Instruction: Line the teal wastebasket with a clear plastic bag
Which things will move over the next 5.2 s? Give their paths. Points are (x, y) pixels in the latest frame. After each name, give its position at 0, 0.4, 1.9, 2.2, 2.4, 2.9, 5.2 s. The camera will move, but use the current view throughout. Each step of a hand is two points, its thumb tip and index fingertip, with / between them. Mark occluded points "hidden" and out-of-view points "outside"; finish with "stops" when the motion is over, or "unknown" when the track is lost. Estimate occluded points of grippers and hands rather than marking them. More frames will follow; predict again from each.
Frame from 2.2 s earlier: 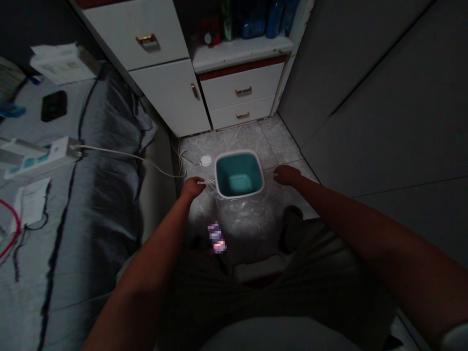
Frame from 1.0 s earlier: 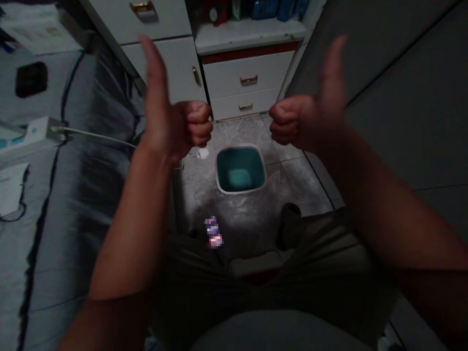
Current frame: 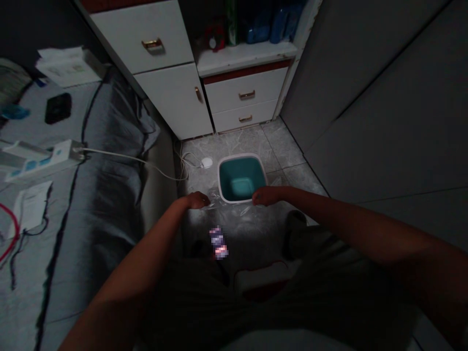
clear plastic bag: (243, 216) (243, 216) (245, 220) (243, 221) (249, 210) (267, 176) (237, 180)
white hinged wastebasket rim: (241, 170) (241, 163) (236, 134) stops
left hand: (207, 204)/(209, 205) (206, 201)/(210, 203) (206, 197)/(207, 196) (192, 182)/(193, 178) unknown

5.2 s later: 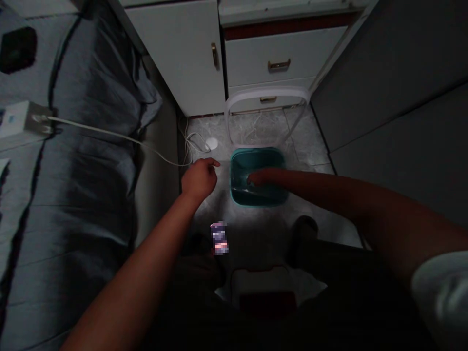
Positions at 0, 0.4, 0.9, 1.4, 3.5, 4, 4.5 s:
clear plastic bag: (252, 179) (259, 185) (259, 185) (260, 186) (258, 177) stops
left hand: (212, 168)/(220, 166) (218, 180)/(234, 175) (226, 192)/(229, 188) (224, 201)/(226, 202) (225, 150)/(225, 154) (227, 150)/(227, 155) (219, 125)/(224, 134)
right hand: (256, 184)/(248, 186) (299, 185)/(289, 180) (287, 200)/(282, 192) (290, 207)/(288, 206) (282, 157)/(279, 156) (281, 156)/(275, 160) unknown

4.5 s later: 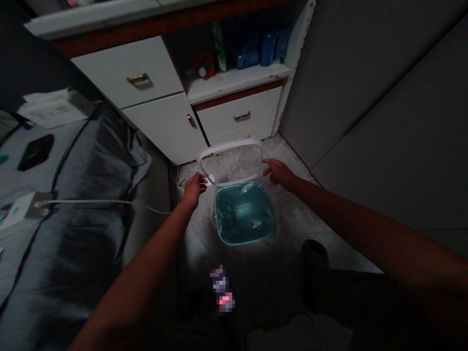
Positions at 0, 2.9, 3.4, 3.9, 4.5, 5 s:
white hinged wastebasket rim: (232, 163) (244, 211) stops
left hand: (199, 172)/(206, 178) (219, 227)/(216, 209) (222, 228)/(216, 206) (223, 227)/(215, 206) (231, 243)/(222, 252) (217, 216)/(207, 186)

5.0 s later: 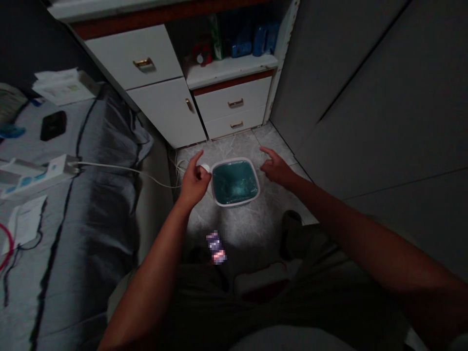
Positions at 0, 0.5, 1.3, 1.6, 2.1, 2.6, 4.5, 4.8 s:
clear plastic bag: (235, 182) (235, 182) (235, 182) (235, 182) (235, 182) (235, 182) (234, 185) (230, 195)
white hinged wastebasket rim: (235, 182) (235, 182) (235, 182) (234, 183) (233, 179) (228, 155) (226, 141) (226, 141)
left hand: (213, 175)/(205, 153) (208, 166)/(186, 137) (211, 205)/(210, 204) (208, 204)/(208, 202) (199, 199)/(203, 197) (208, 205)/(213, 199) (196, 181)/(201, 183) (184, 188)/(191, 189)
right hand: (260, 169)/(258, 151) (262, 163)/(264, 134) unknown

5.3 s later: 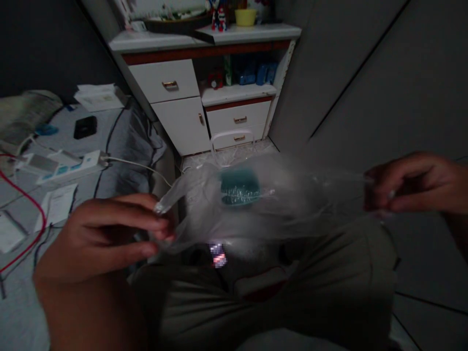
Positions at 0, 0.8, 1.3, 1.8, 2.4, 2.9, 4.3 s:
clear plastic bag: (260, 203) (250, 239) (245, 219) (243, 208) (241, 215) stops
white hinged wastebasket rim: (233, 148) (233, 148) (233, 148) (233, 148) (234, 153) (239, 184) (243, 169)
right hand: (384, 205)/(368, 199) (281, 199)/(279, 200) (277, 193)/(277, 193) unknown

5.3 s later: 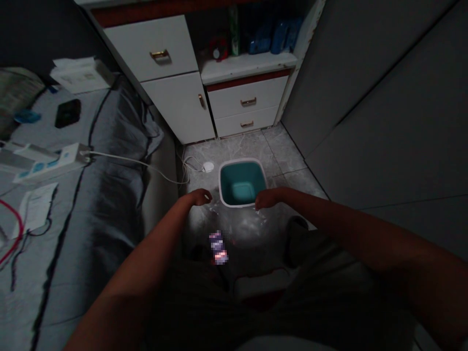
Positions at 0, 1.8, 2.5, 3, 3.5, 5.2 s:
clear plastic bag: (245, 220) (248, 236) (247, 222) (245, 204) (245, 197) (238, 180)
white hinged wastebasket rim: (243, 182) (237, 140) stops
left hand: (209, 202)/(211, 200) (210, 214)/(213, 215) unknown
right hand: (257, 208)/(257, 212) (269, 192)/(274, 183) unknown

